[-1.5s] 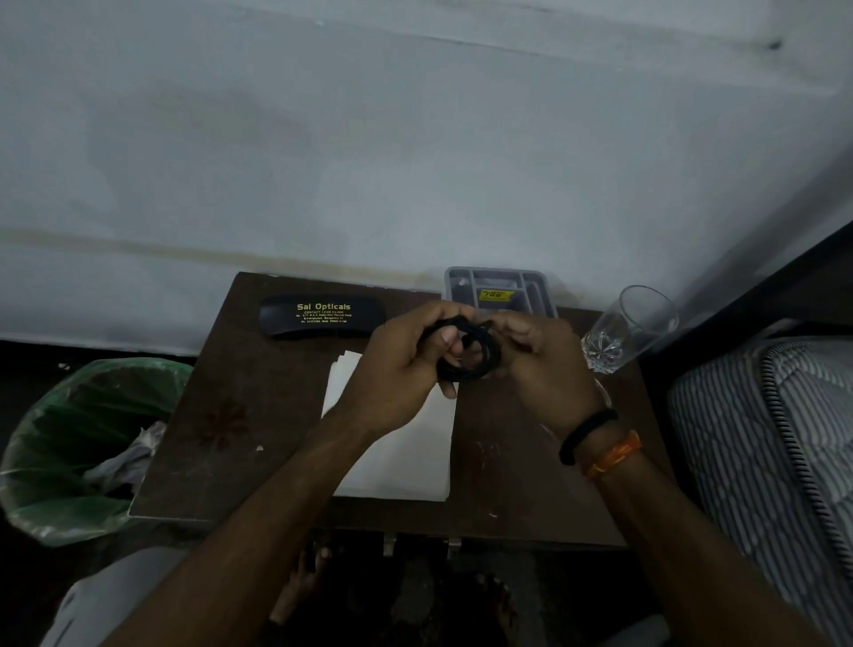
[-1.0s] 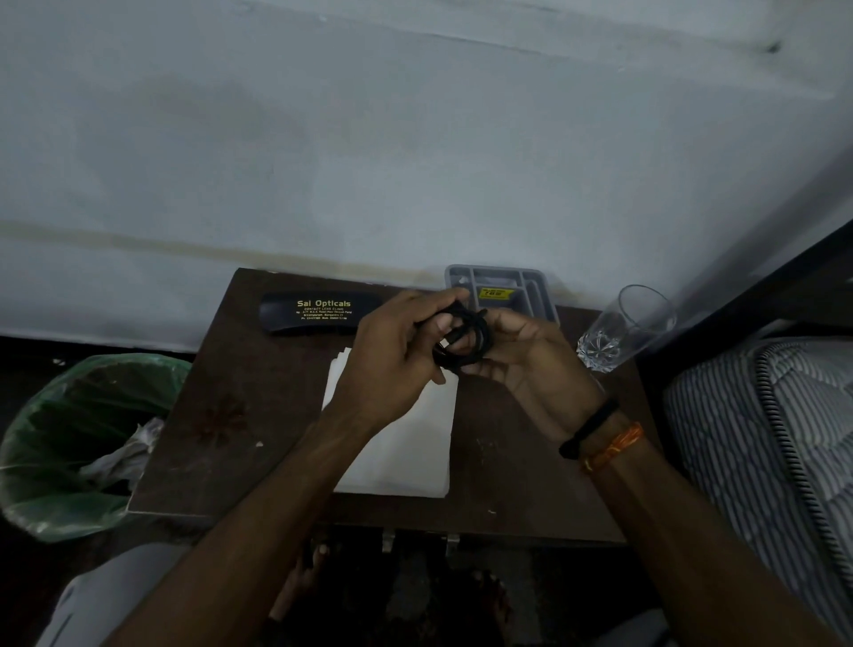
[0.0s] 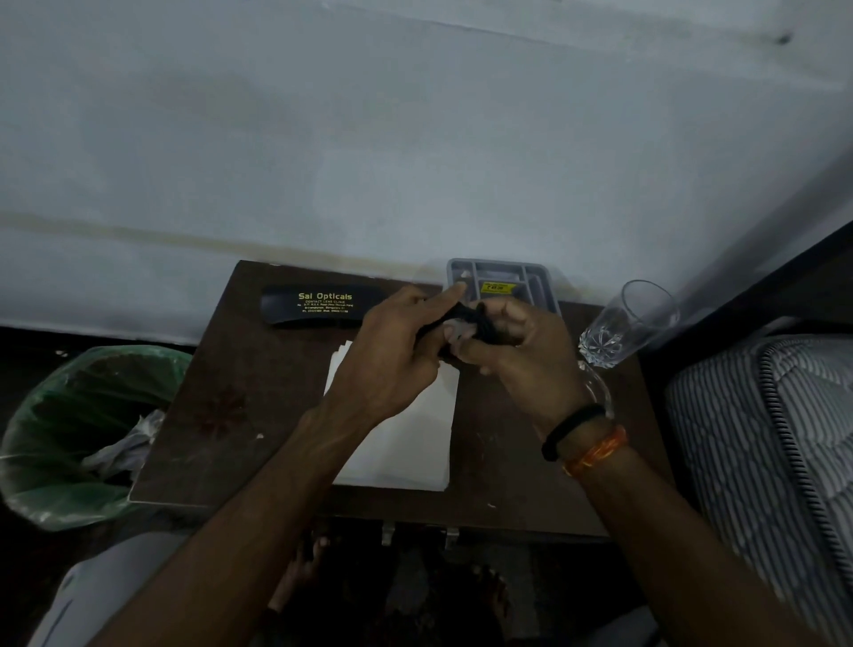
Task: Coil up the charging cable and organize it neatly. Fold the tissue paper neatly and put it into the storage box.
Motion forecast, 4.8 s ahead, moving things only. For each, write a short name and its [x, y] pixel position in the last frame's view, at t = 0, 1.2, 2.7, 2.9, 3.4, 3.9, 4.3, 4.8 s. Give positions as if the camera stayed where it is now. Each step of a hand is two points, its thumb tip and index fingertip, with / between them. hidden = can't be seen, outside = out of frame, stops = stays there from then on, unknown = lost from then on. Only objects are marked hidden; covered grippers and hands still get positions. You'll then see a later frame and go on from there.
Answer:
black charging cable: [467, 324] [405, 338] [406, 315] [406, 315] [406, 315] [406, 315] hidden hidden
white tissue paper bunch: [400, 422] [400, 422] [379, 416] [376, 418] [377, 414] [394, 403] [426, 352] [425, 349]
left hand: [445, 328]/[458, 279] [385, 365]/[371, 344] [333, 374]/[329, 348] [333, 386]/[329, 357] [342, 392]/[335, 356] [353, 384]/[341, 332] [405, 351]/[400, 340] [393, 326]/[399, 307]
right hand: [457, 340]/[463, 313] [408, 341]/[418, 346] [415, 401]/[413, 386] [414, 410]/[410, 402] [405, 403]/[407, 371] [416, 385]/[425, 375] [456, 351]/[460, 327] [470, 336]/[454, 325]

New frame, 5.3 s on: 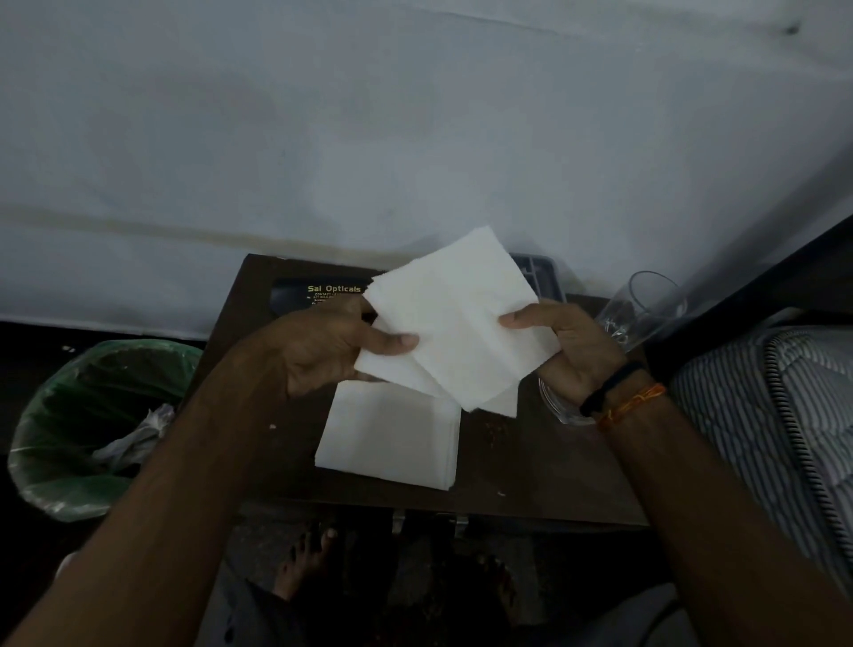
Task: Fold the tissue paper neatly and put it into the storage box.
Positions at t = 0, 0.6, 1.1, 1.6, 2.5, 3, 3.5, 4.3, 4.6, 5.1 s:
white tissue paper bunch: [456, 320] [455, 353] [450, 306] [459, 326] [445, 344] [458, 328] [458, 332] [466, 343] [469, 339] [474, 337]
left hand: [415, 347]/[428, 324] [380, 377]/[423, 331] [415, 322]/[417, 301] [444, 329]/[435, 293] [410, 362]/[409, 331] [436, 357]/[451, 323] [440, 342]/[440, 316] [458, 350]/[467, 311] [456, 347]/[463, 309] [458, 353]/[470, 310]
right hand: [501, 324]/[486, 302] [498, 347]/[489, 340] [495, 301]/[483, 277] [468, 351]/[478, 309] [458, 384]/[464, 343] [479, 347]/[469, 316] [468, 353]/[469, 305] [471, 358]/[465, 317] [485, 357]/[480, 322] [480, 355]/[467, 315]

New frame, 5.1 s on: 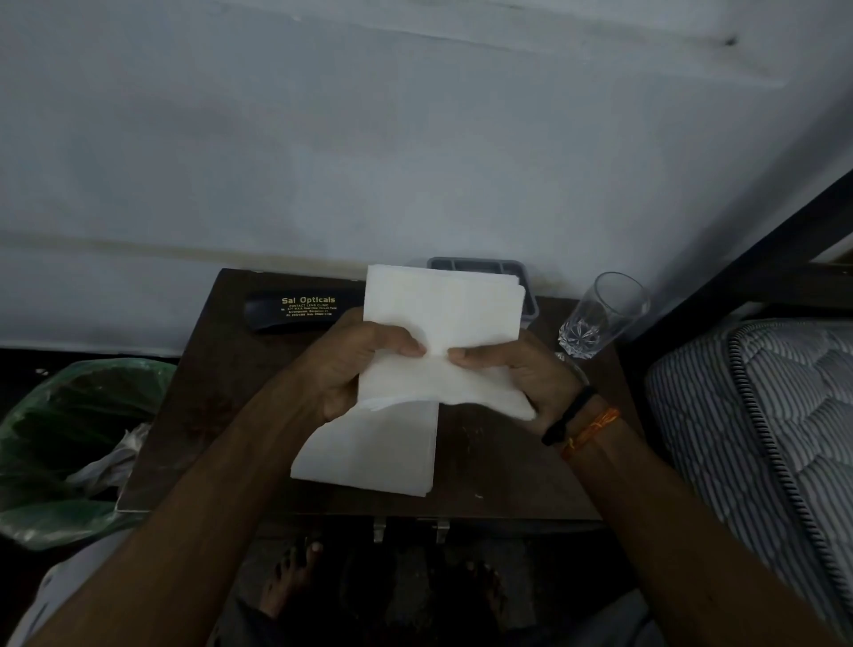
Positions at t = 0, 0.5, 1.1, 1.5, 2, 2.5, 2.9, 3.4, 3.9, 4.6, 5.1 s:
white tissue paper bunch: [443, 341] [450, 354] [449, 335] [448, 338] [448, 349] [442, 340] [440, 339] [434, 337] [433, 380] [448, 340] [529, 255]
left hand: [426, 358]/[438, 315] [413, 334]/[424, 332] [393, 315]/[404, 318] [372, 320]/[387, 323] [419, 348]/[376, 332] [417, 340]/[409, 284] [412, 342]/[403, 299] [407, 330]/[406, 307] [441, 369]/[442, 355] [441, 337]/[440, 326] [451, 316]/[440, 298]
right hand: [449, 359]/[437, 320] [477, 342]/[470, 337] [490, 331]/[496, 333] [510, 317]/[504, 339] [471, 342]/[461, 313] [481, 324]/[459, 322] [494, 309]/[469, 316] [458, 348]/[459, 315] [457, 338]/[449, 341] [457, 341]/[453, 333] [526, 272]/[525, 271]

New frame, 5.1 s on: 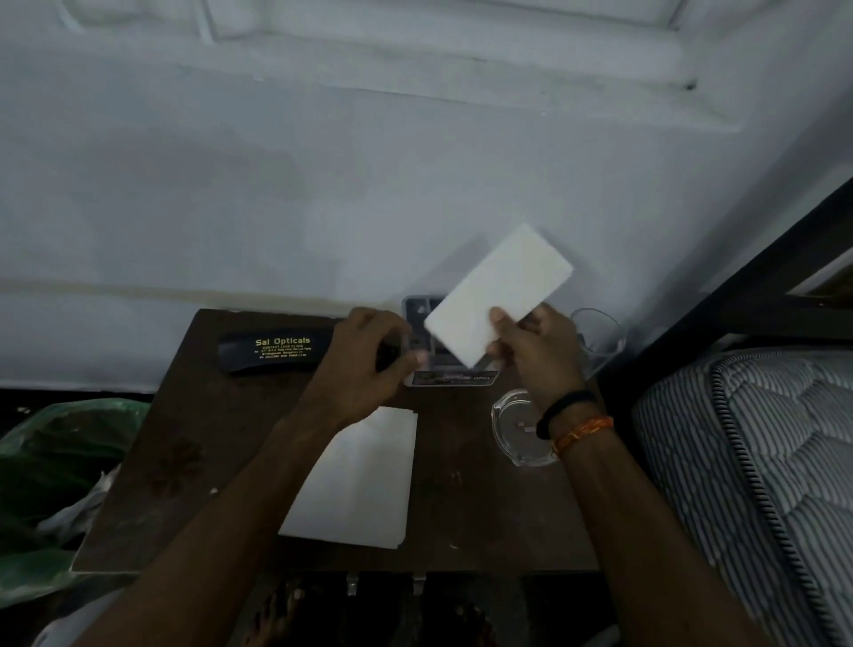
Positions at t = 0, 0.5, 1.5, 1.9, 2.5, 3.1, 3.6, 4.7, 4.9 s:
white tissue paper bunch: [500, 295] [525, 268] [464, 269] [473, 276] [472, 282] [461, 279] [461, 292] [460, 305] [463, 303]
left hand: [422, 359]/[411, 339] [410, 369]/[413, 353] [447, 307]/[431, 299] [455, 308]/[435, 315] [448, 313]/[434, 318] [444, 305]/[435, 291] [454, 315]/[440, 281] [444, 302]/[435, 289] [415, 284]/[404, 283]
right hand: [497, 312]/[498, 310] [511, 296]/[522, 283] [464, 309]/[484, 310] [474, 318]/[482, 314] [481, 322]/[480, 314] [477, 326]/[481, 326] [473, 306]/[481, 314] [472, 313]/[482, 290] [495, 306]/[496, 272]

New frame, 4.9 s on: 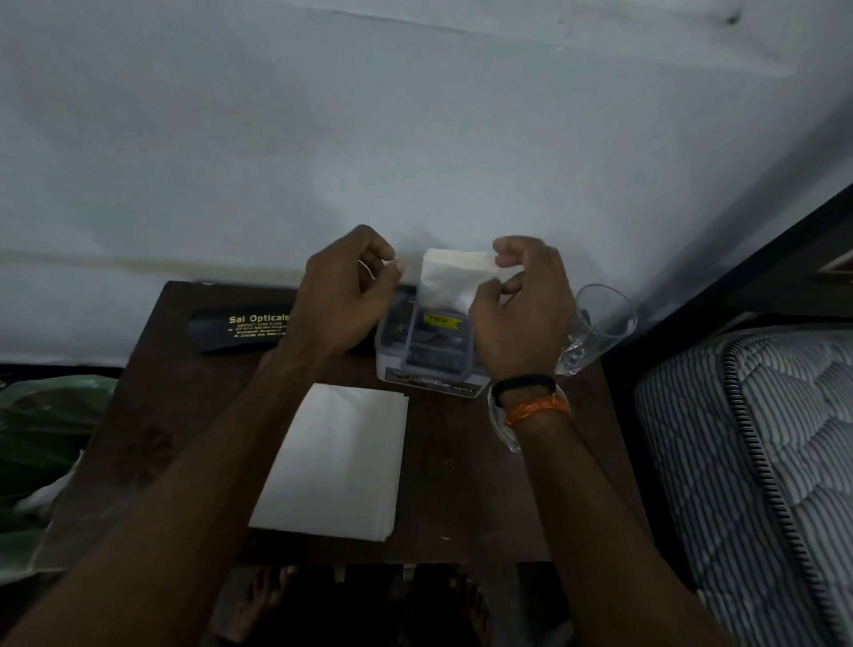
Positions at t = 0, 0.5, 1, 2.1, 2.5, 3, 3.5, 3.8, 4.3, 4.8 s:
white tissue paper bunch: [335, 462] [314, 465] [318, 480] [360, 423] [403, 440] [394, 434] [411, 409] [409, 405] [402, 397] [411, 398]
left hand: [402, 259]/[390, 257] [338, 315]/[338, 316] [319, 402]/[334, 369] [341, 376]/[345, 333] [392, 413]/[404, 364] [381, 435]/[379, 372] [384, 424]/[379, 378] [387, 411]/[379, 363] [376, 390]/[382, 353] [380, 383]/[387, 364]
right hand: [493, 285]/[496, 246] [329, 435]/[332, 382] [326, 475]/[351, 412] [395, 411]/[391, 363] [430, 419]/[435, 373] [408, 439]/[419, 383] [416, 431]/[432, 378] [414, 425]/[430, 375] [424, 406]/[424, 372] [434, 387]/[418, 350]

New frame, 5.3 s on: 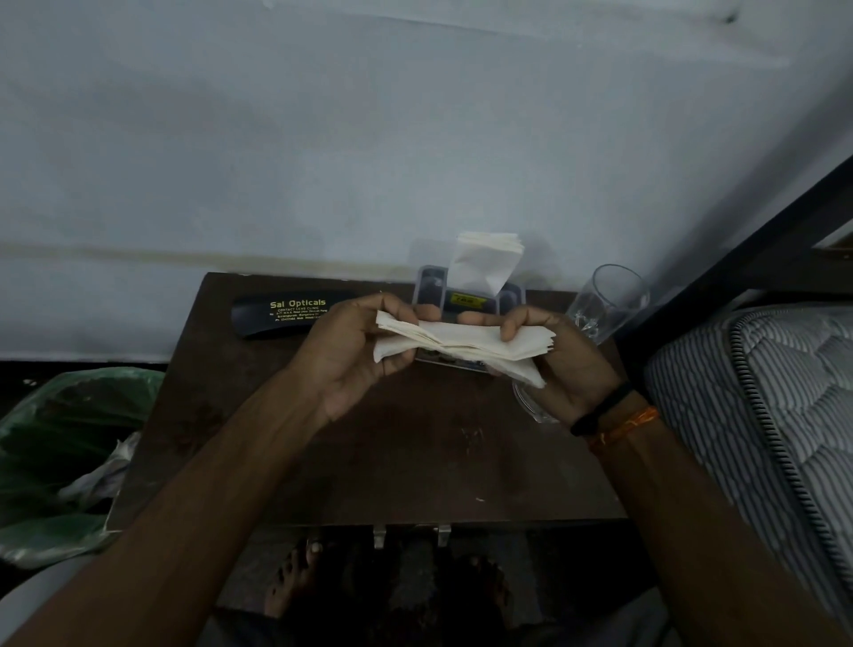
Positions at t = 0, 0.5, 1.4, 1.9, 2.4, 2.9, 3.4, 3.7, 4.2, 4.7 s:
white tissue paper bunch: [461, 345] [451, 341] [437, 398] [443, 322] [492, 258] [492, 266] [491, 264] [492, 270] [483, 274] [482, 270]
left hand: [407, 324]/[416, 323] [390, 317]/[397, 320] [451, 413]/[455, 388] [451, 342]/[451, 314] [459, 286]/[444, 287] [460, 289]/[445, 299] [460, 289]/[450, 290] [460, 292]/[450, 294] [452, 303]/[438, 303] [452, 306]/[439, 306]
right hand: [494, 337]/[500, 339] [497, 318]/[484, 338] [472, 359]/[464, 338] [516, 299]/[500, 303] [498, 291]/[501, 282] [489, 305]/[495, 284] [481, 303]/[493, 296] [486, 304]/[496, 298] [492, 300]/[496, 286] [486, 315]/[494, 289]

